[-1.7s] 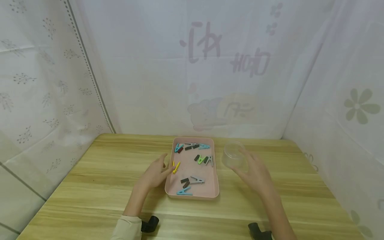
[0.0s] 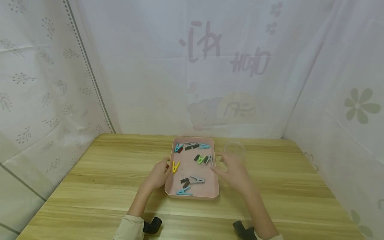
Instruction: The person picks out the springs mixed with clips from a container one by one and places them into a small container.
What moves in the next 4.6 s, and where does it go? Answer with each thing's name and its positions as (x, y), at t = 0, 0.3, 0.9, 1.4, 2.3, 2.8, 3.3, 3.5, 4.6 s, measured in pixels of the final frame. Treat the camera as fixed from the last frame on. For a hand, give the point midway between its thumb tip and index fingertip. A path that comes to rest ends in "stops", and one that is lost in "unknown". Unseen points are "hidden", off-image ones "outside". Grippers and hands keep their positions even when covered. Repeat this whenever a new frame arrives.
black coil spring: (186, 185) (186, 185) (186, 185) (186, 185) (186, 185) (186, 184) (186, 185) (186, 183) (192, 174)
right hand: (219, 162) (214, 163) (205, 171) (200, 176) (195, 183) (194, 185) (194, 186) (195, 185) (199, 177)

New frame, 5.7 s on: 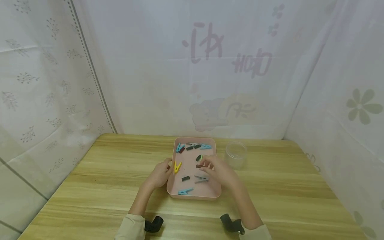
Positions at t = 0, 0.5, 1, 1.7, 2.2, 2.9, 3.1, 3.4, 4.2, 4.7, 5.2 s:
black coil spring: (200, 166) (202, 163) (208, 158) (220, 152) (227, 150) (233, 149) (235, 149) stops
right hand: (207, 170) (210, 166) (215, 162) (226, 154) (234, 152) (241, 150) (243, 151) (245, 150) stops

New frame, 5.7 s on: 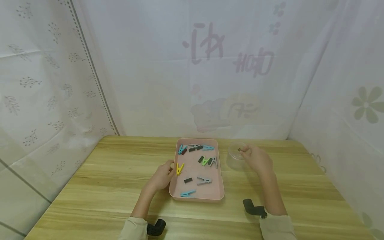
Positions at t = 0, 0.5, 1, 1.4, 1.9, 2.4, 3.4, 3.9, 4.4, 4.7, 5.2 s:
black coil spring: (241, 150) (240, 165) stops
right hand: (249, 152) (250, 152) (249, 152) (246, 151) (243, 151) (235, 151) (222, 155) (215, 158) (211, 163) (207, 165) (202, 169)

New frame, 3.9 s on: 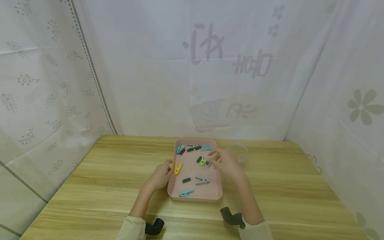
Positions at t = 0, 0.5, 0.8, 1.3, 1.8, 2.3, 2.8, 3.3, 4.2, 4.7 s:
right hand: (214, 158) (209, 163) (206, 165) (201, 169) (196, 175) (195, 177) (194, 181) (194, 182) (195, 181) (195, 177)

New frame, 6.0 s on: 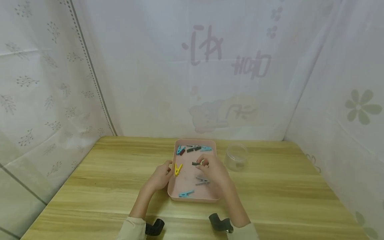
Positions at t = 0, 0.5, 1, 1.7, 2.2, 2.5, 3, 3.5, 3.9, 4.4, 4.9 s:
black coil spring: (196, 164) (201, 164) (203, 165) (206, 162) (210, 160) (212, 159) (217, 158) (220, 156) (224, 156) (227, 155) (231, 154)
right hand: (203, 167) (208, 167) (210, 167) (214, 165) (218, 163) (221, 162) (225, 160) (229, 158) (233, 158) (236, 156) (239, 156)

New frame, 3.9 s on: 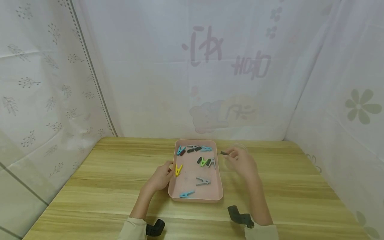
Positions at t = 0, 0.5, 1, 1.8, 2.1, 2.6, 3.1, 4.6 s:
black coil spring: (224, 153) (228, 152) (231, 152) (237, 152) (238, 152) stops
right hand: (233, 155) (236, 154) (239, 153) (246, 154) stops

